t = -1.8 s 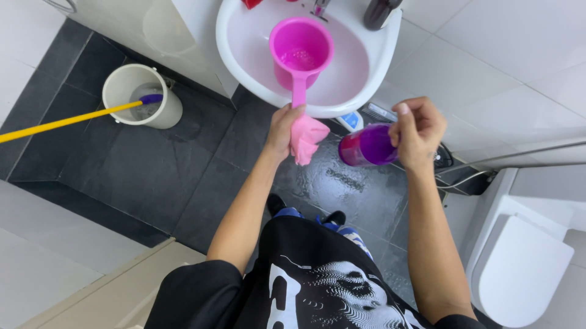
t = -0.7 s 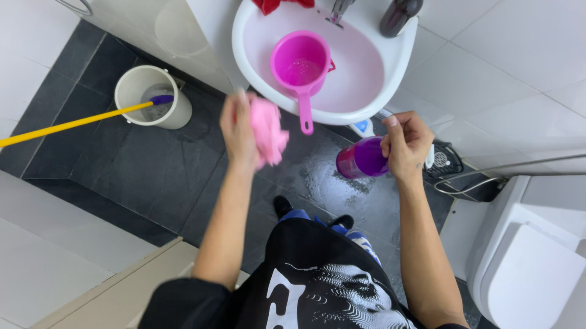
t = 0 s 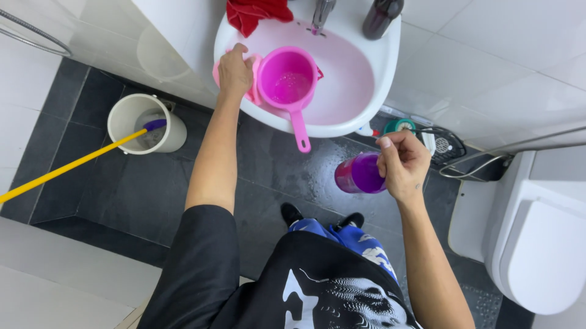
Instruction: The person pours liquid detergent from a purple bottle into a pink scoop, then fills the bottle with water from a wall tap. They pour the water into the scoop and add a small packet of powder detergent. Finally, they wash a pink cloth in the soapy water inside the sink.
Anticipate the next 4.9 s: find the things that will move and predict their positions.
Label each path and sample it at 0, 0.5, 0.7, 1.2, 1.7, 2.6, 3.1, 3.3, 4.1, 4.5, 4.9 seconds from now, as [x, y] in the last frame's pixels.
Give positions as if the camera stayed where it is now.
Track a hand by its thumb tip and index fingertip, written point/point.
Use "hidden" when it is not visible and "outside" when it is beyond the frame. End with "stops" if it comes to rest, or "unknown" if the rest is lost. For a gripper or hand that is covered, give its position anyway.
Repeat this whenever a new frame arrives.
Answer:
pink cloth: [251, 78] [275, 61] [288, 73] [292, 87] stops
purple detergent bottle: [360, 174] [364, 172] [364, 175] [356, 172] [411, 164] outside outside [568, 157] outside outside [585, 114]
small orange bottle cap: hidden [247, 37] [265, 58] [335, 180] [429, 178] outside outside outside hidden hidden hidden
pink plastic bottle label: [344, 177] [348, 175] [349, 177] [342, 179] hidden hidden hidden [559, 170] [585, 122] outside [578, 120]
left hand: [251, 58]/[243, 49] [262, 19]/[265, 16] [278, 47]/[279, 39] [358, 195]/[348, 159] [415, 192]/[405, 146] outside outside outside outside outside outside
right hand: [384, 139]/[381, 144] [391, 136]/[387, 144] [388, 140]/[385, 146] [382, 136]/[366, 142] [426, 176]/[464, 130] [578, 182]/outside [578, 161]/outside [581, 132]/[585, 127] outside outside outside

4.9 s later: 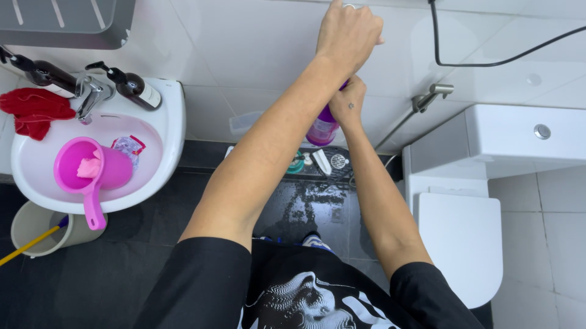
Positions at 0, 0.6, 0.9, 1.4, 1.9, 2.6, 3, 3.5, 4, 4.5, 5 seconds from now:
purple detergent bottle: [324, 124] [324, 113] [322, 112] [323, 112] [322, 115] [324, 119] [323, 125] [324, 120] [321, 121] [341, 162] [290, 226]
small orange bottle cap: hidden [234, 164] [196, 242] hidden hidden [287, 110] hidden hidden hidden hidden [234, 212]
chrome tap handle: [356, 33] [358, 34] [358, 34] [358, 34] [358, 34] [358, 34] [360, 36] [349, 35] [350, 33] [345, 69] hidden
pink plastic bottle label: [321, 131] [321, 126] [319, 125] [319, 125] [319, 127] [323, 130] [323, 131] [324, 129] [319, 130] [342, 171] [291, 236]
left hand: [380, 39]/[360, 39] [251, 155]/[249, 145] [209, 229]/[208, 227] [208, 277]/[211, 276] [231, 222]/[234, 221] [301, 96]/[301, 96] [350, 59]/[351, 29] [362, 63]/[350, 62] [362, 56]/[350, 60] [361, 71]/[350, 73] [249, 211]/[244, 200]
right hand: [324, 76]/[334, 81] [321, 77]/[330, 82] [321, 76]/[328, 81] [322, 75]/[327, 81] [324, 72]/[331, 82] [326, 66]/[328, 79] [321, 72]/[329, 78] [325, 73]/[331, 78] [322, 67]/[330, 58] [335, 131]/[339, 137] [283, 187]/[290, 196]

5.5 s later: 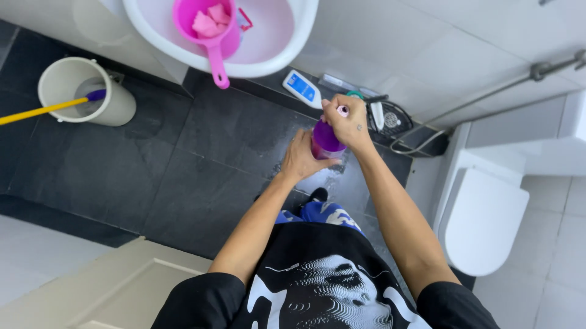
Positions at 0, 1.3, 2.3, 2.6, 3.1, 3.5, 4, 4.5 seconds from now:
pink plastic scoop: [208, 23] [208, 23] [200, 11] [200, 9] [186, 4] stops
pink cloth: [210, 21] [210, 21] [210, 21] [210, 21] [210, 21] [210, 21] [218, 25] [237, 38]
purple detergent bottle: [328, 138] [279, 34] [260, 8] outside outside outside outside outside
small orange bottle cap: hidden [210, 86] [195, 55] [194, 53] [191, 50] [189, 47] [208, 26] [227, 34]
pink plastic bottle label: [326, 151] [289, 57] [258, 15] [248, 6] outside outside outside outside
left hand: [338, 165]/[316, 133] [235, 81]/[224, 68] [201, 46]/[201, 43] [200, 44]/[202, 46] [199, 43]/[202, 45] [198, 38]/[200, 35] [205, 10]/[212, 5] [216, 7]/[228, 11]
right hand: [325, 101]/[329, 117] [270, 55]/[282, 8] [253, 34]/outside [253, 27]/outside outside outside outside outside

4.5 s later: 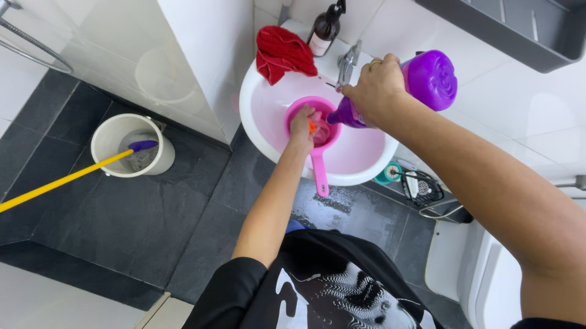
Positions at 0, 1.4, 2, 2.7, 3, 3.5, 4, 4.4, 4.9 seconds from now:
purple detergent bottle: [403, 91] [362, 98] [346, 94] [327, 91] [328, 95] [337, 93] [337, 93] [340, 97] [337, 90]
pink plastic bottle label: [406, 80] hidden [341, 113] [324, 107] [323, 111] [329, 112] [322, 110] [332, 117] [320, 105]
left hand: [306, 105]/[314, 107] [345, 137]/[328, 100] [351, 135]/[325, 99] [328, 127]/[309, 90] [328, 126]/[310, 94] [333, 128]/[316, 89] [333, 120]/[319, 90] [334, 128]/[316, 90] [333, 115]/[321, 83]
right hand: [366, 112]/[345, 88] [295, 115]/[282, 96] [337, 126]/[344, 93] [322, 118]/[330, 91] [321, 121]/[326, 98] [320, 122]/[328, 96] [323, 114]/[330, 100] [325, 130]/[327, 102] [320, 114]/[328, 94]

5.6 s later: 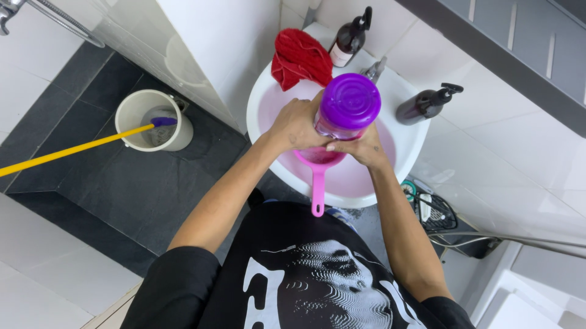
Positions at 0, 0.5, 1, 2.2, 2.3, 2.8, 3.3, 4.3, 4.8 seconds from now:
purple detergent bottle: [345, 111] [348, 111] [345, 106] [348, 107] [357, 112] [361, 97] [357, 90] [364, 111] [370, 134]
pink plastic bottle label: [335, 129] [341, 129] [338, 123] [339, 125] [344, 128] [353, 107] [350, 104] [335, 124] [336, 145]
left hand: [337, 141]/[327, 94] [336, 144]/[324, 99] [337, 147]/[328, 89] [347, 155]/[334, 117] [349, 156]/[332, 117] [345, 148]/[328, 120] [346, 147]/[325, 121] [344, 149]/[316, 127] [337, 165]/[325, 123]
right hand: [326, 149]/[335, 112] [328, 149]/[338, 108] [332, 150]/[350, 98] [333, 152]/[363, 103] [336, 146]/[363, 107] [359, 117]/[383, 97] [369, 104]/[394, 90] [324, 74]/[322, 71] [342, 174]/[331, 124]

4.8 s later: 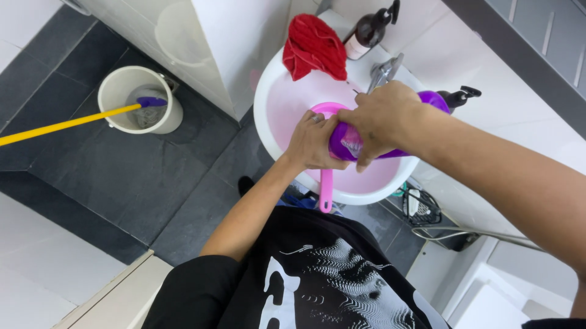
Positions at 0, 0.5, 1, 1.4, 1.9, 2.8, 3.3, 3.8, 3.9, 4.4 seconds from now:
purple detergent bottle: [385, 133] [391, 135] [364, 87] [322, 71] [298, 70] [330, 75] stops
small orange bottle cap: hidden hidden hidden [306, 136] [312, 136] [323, 136] stops
pink plastic bottle label: [353, 143] [362, 101] [399, 120] [385, 132] [389, 141] [397, 157] [398, 159] [391, 151] [395, 123] [401, 86]
white and red plastic packet: hidden hidden hidden hidden hidden [380, 157] [399, 153] [389, 151] [386, 124] [403, 87]
left hand: [348, 162]/[339, 119] [356, 160]/[342, 128] [352, 150]/[341, 116] [330, 131]/[323, 117] [322, 126]/[315, 119] [355, 129]/[331, 110] [357, 126]/[333, 110] [355, 127]/[331, 112] stops
right hand: [359, 174]/[348, 121] [370, 107]/[370, 105] [390, 84]/[373, 94] [380, 120]/[375, 131] [341, 142]/[347, 116] [395, 157]/[403, 151] [409, 146]/[406, 144] [399, 139]/[404, 131] [392, 131]/[405, 114] [396, 88]/[393, 93]

